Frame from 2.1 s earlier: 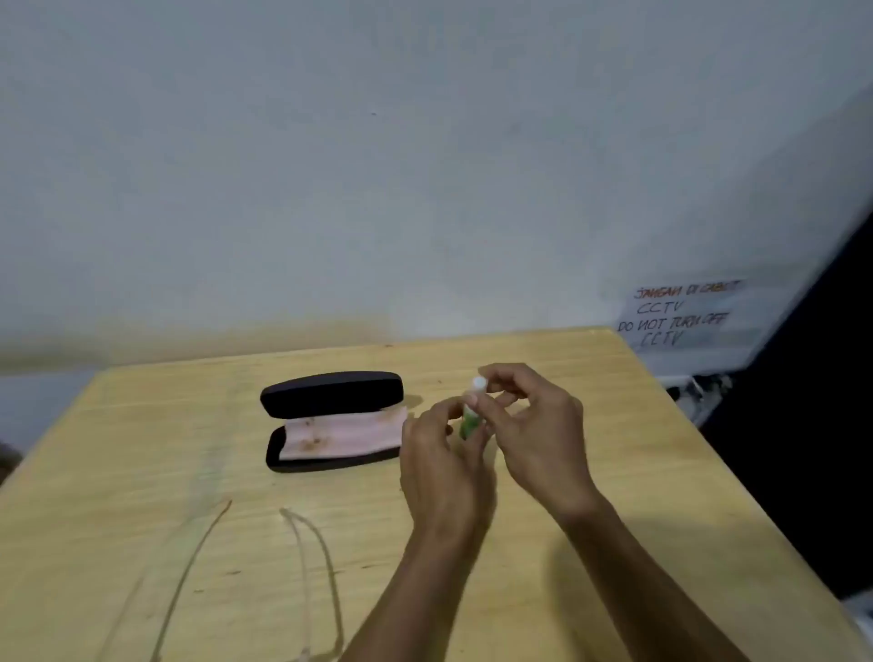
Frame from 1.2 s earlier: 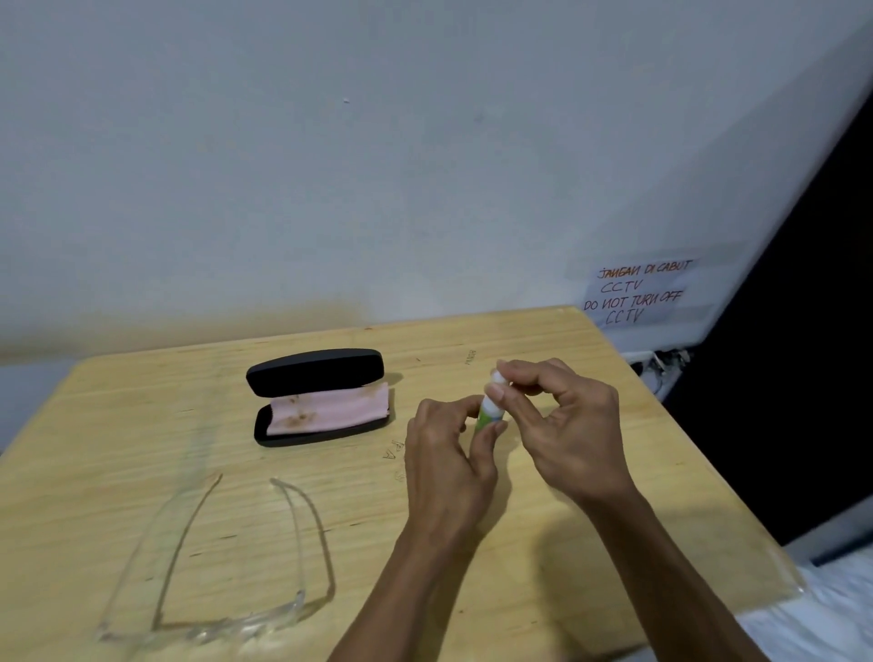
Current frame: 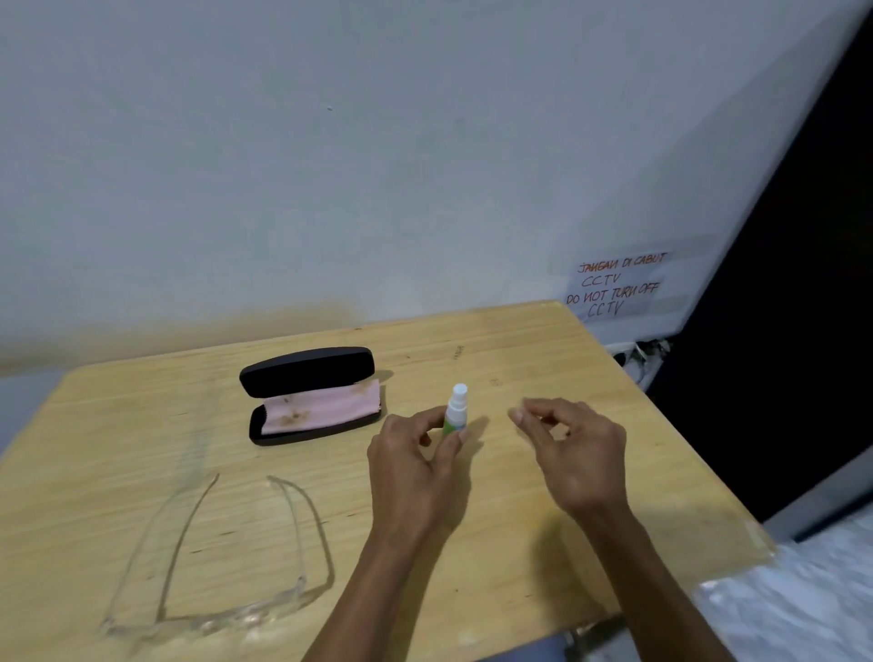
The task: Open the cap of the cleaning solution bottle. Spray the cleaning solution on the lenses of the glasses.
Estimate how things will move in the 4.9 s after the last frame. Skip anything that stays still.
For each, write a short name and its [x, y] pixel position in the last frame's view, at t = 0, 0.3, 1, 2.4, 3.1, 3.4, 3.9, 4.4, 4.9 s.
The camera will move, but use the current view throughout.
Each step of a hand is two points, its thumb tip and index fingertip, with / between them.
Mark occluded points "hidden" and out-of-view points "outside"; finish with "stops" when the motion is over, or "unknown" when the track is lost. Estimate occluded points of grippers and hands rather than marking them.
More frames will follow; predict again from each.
small spray bottle with green label: [454, 418] [457, 421] [453, 436] [408, 548] [346, 538] [335, 494] [309, 475] [296, 496] [239, 577]
clear plastic bottle cap: [518, 414] [523, 438] hidden [502, 448] stops
clear-framed glasses: [209, 610] [209, 610] [209, 610] [236, 563] [250, 475] [252, 455] [251, 438] [247, 430] [225, 398]
left hand: [461, 429]/[459, 403] [471, 430]/[461, 404] [467, 448]/[470, 423] [203, 609]/[197, 621] [201, 490]/[204, 506] [198, 472]/[197, 481] [190, 454]/[196, 465] [179, 454]/[185, 460] [165, 422]/[163, 417]
right hand: [516, 412]/[522, 402] [515, 436]/[523, 429] [458, 428]/[465, 395] [393, 480]/[362, 456] [344, 478]/[327, 424] [327, 490]/[316, 412] [278, 441]/[270, 389] [268, 457]/[255, 397] [205, 534]/[176, 483]

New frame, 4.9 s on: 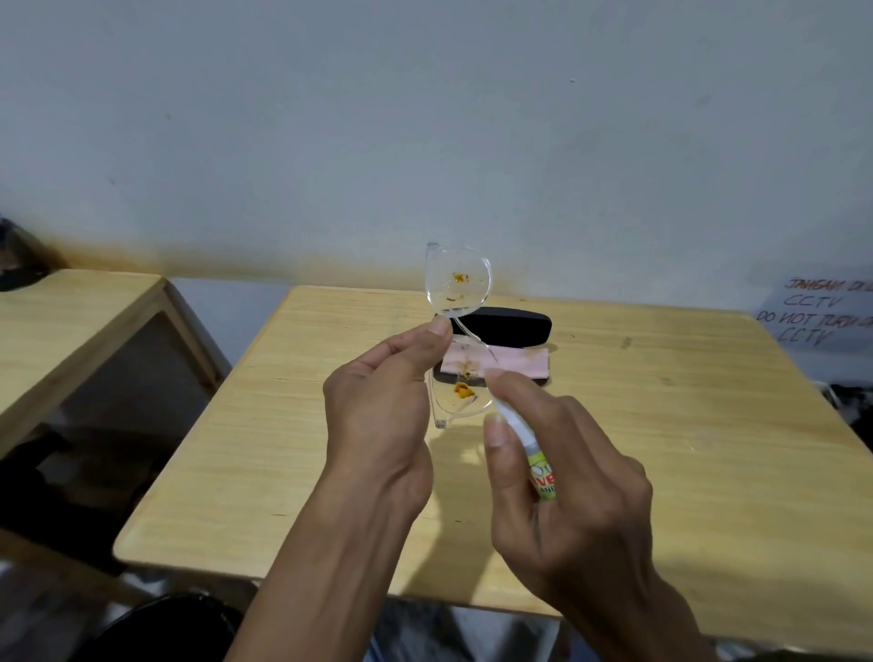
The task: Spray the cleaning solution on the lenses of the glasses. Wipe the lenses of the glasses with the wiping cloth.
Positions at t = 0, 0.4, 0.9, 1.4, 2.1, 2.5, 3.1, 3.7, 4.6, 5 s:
small spray bottle with green label: [533, 457] [565, 453] [569, 426] [552, 421] [565, 398] [558, 367] [637, 386] [675, 382] [677, 371] [677, 371]
clear-framed glasses: [456, 328] [461, 328] [464, 332] [450, 334] [456, 345] [460, 351] [449, 375] [454, 397] [429, 393] [412, 387]
left hand: [454, 328]/[452, 325] [460, 327]/[455, 325] [454, 335]/[457, 335] [441, 335]/[445, 332] [441, 342]/[444, 341] [449, 348]/[452, 345] [441, 366]/[438, 361] [445, 388]/[444, 386] [419, 385]/[418, 388] [405, 381]/[402, 380]
right hand: [499, 419]/[496, 371] [526, 424]/[519, 378] [540, 373]/[511, 353] [515, 364]/[498, 358] [546, 344]/[519, 323] [535, 306]/[518, 295] [624, 358]/[619, 337] [660, 368]/[675, 347] [540, 356]/[542, 346] [537, 369]/[537, 365]

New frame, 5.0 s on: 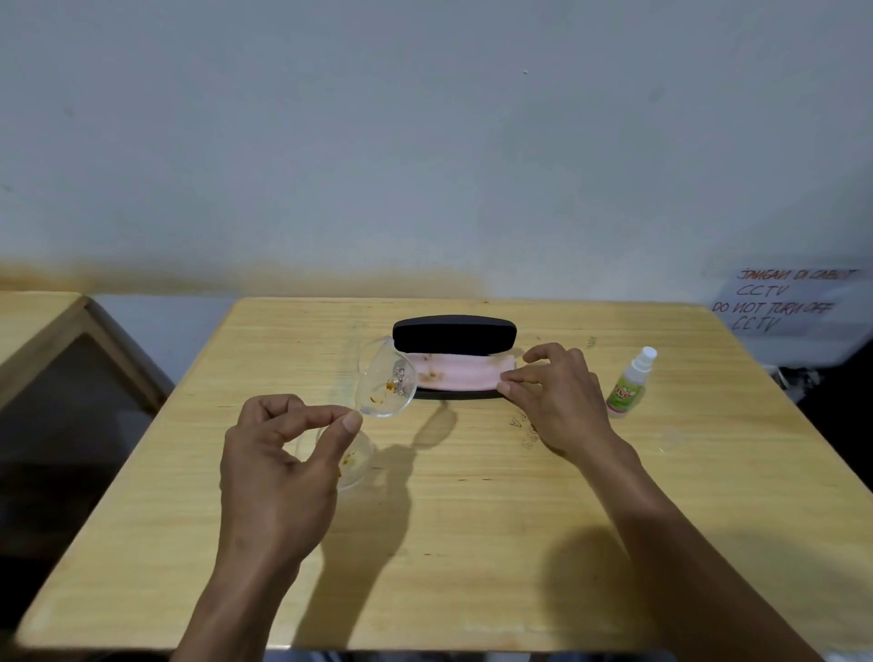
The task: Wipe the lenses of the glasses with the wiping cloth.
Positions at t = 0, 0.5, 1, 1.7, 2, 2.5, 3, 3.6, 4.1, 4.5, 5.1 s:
clear-framed glasses: [366, 418] [379, 413] [410, 437] [429, 449] [429, 452] [434, 449] [433, 446] [442, 434] [431, 428] [445, 429] [447, 424]
pink wiping cloth: [458, 371] [478, 367] [504, 395] [457, 412] [454, 412] [477, 413] [469, 407] [459, 386] [459, 380] [456, 375] [457, 368]
left hand: [357, 411]/[353, 413] [378, 403]/[371, 387] [404, 422]/[399, 405] [432, 431]/[427, 434] [430, 435]/[430, 451] [434, 429]/[434, 441] [437, 427]/[437, 437] [446, 417]/[437, 430] [431, 409]/[417, 419] [443, 410]/[425, 415] [444, 406]/[430, 412]
right hand: [503, 379]/[503, 372] [502, 341]/[502, 365] [530, 332]/[528, 362] [473, 386]/[453, 400] [457, 401]/[459, 401] [457, 407]/[461, 375] [464, 400]/[464, 379] [456, 390]/[466, 370] [451, 376]/[470, 368] [441, 365]/[459, 356] [452, 353]/[462, 340]

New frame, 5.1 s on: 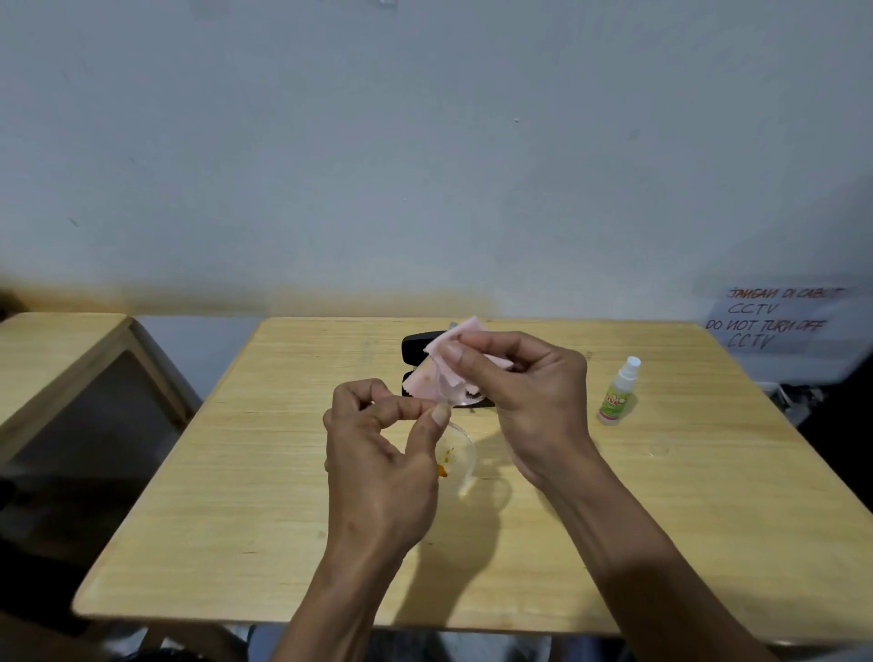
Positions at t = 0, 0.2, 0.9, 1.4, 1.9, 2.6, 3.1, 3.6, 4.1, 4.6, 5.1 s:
clear-framed glasses: [445, 415] [437, 410] [457, 411] [457, 411] [450, 411] [446, 401] [415, 356] [435, 363] [431, 355] [428, 355] [440, 361]
pink wiping cloth: [452, 364] [463, 372] [466, 373] [468, 373] [465, 377] [469, 375] [485, 400] [465, 405] [461, 403] [456, 400] [468, 395]
left hand: [443, 400]/[430, 405] [438, 391]/[433, 400] [461, 396]/[457, 409] [461, 399]/[456, 406] [455, 392]/[447, 406] [445, 387]/[440, 395] [410, 343]/[405, 358] [444, 351]/[431, 382] [431, 347]/[423, 376] [429, 349]/[419, 380] [443, 357]/[438, 386]
right hand: [448, 352]/[458, 343] [452, 376]/[465, 367] [458, 380]/[471, 370] [459, 374]/[474, 368] [468, 370]/[484, 372] [467, 368]/[479, 374] [493, 419]/[504, 411] [455, 404]/[472, 399] [435, 404]/[451, 398] [439, 401]/[447, 384] [441, 399]/[458, 389]

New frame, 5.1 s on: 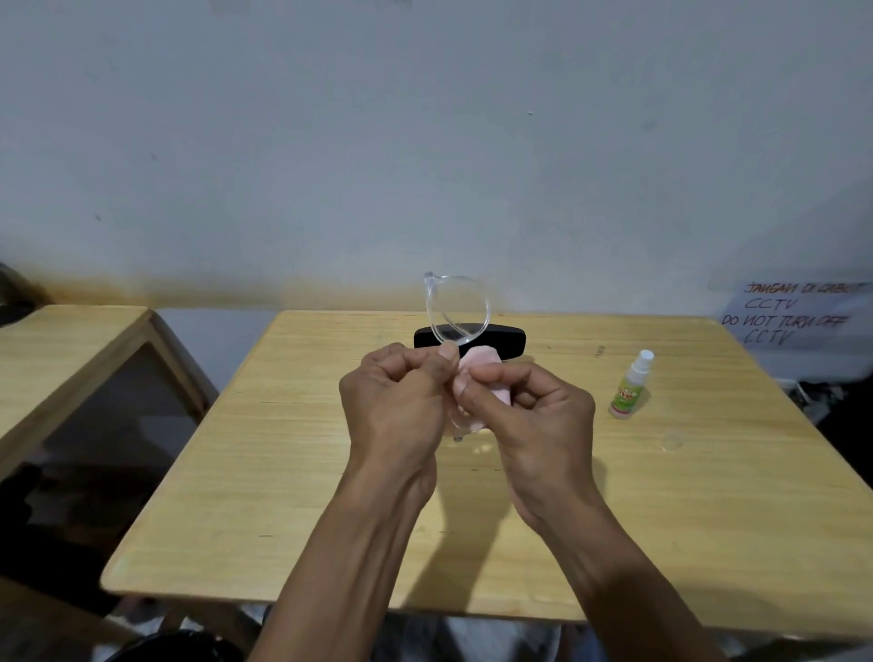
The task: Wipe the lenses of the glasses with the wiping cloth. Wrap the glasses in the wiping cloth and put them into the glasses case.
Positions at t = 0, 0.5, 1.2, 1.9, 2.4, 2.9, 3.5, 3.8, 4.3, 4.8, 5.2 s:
clear-framed glasses: [453, 351] [453, 355] [453, 355] [451, 348] [453, 347] [457, 349] [454, 355] [438, 358] [374, 453] [359, 473] [356, 472]
pink wiping cloth: [480, 384] [483, 386] [482, 386] [476, 399] [478, 395] [485, 386] [481, 393] [492, 402] [531, 407] [542, 437] [529, 453]
left hand: [455, 347]/[450, 375] [457, 357]/[454, 383] [456, 354]/[452, 380] [446, 344]/[440, 368] [452, 341]/[444, 365] [457, 346]/[452, 376] [453, 354]/[448, 383] [434, 351]/[428, 378] [375, 443]/[369, 450] [367, 471]/[365, 470] [405, 461]/[391, 439]
right hand: [454, 388]/[470, 378] [460, 388]/[478, 383] [456, 384]/[475, 383] [454, 412]/[475, 408] [454, 405]/[482, 405] [461, 391]/[487, 393] [454, 401]/[481, 394] [478, 404]/[495, 401] [532, 391]/[550, 389] [542, 422]/[563, 419] [541, 434]/[552, 432]

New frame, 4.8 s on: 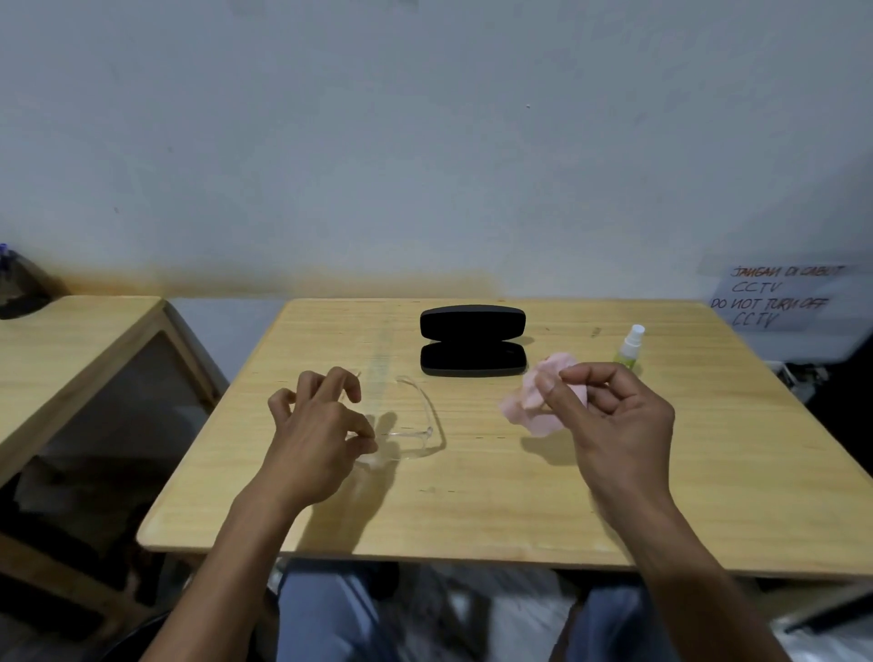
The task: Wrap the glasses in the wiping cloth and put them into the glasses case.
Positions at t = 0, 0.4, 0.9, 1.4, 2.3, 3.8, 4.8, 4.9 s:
clear-framed glasses: [375, 434] [389, 418] stops
pink wiping cloth: [543, 394] [531, 409] [526, 434] [518, 433] [524, 433] [524, 407] [567, 412] [567, 416]
left hand: [381, 435]/[379, 435] [420, 415]/[405, 401] [507, 420]/[505, 423] [489, 384]/[484, 401] [509, 396]/[503, 414] [477, 341]/[474, 361] [498, 350]/[497, 327] [519, 357]/[512, 318]
right hand: [543, 380]/[562, 378] [542, 392]/[552, 390] [545, 426]/[536, 403] [525, 419]/[521, 409] [530, 421]/[527, 412] [548, 371]/[538, 372] [539, 316]/[531, 328] [525, 323]/[524, 325]

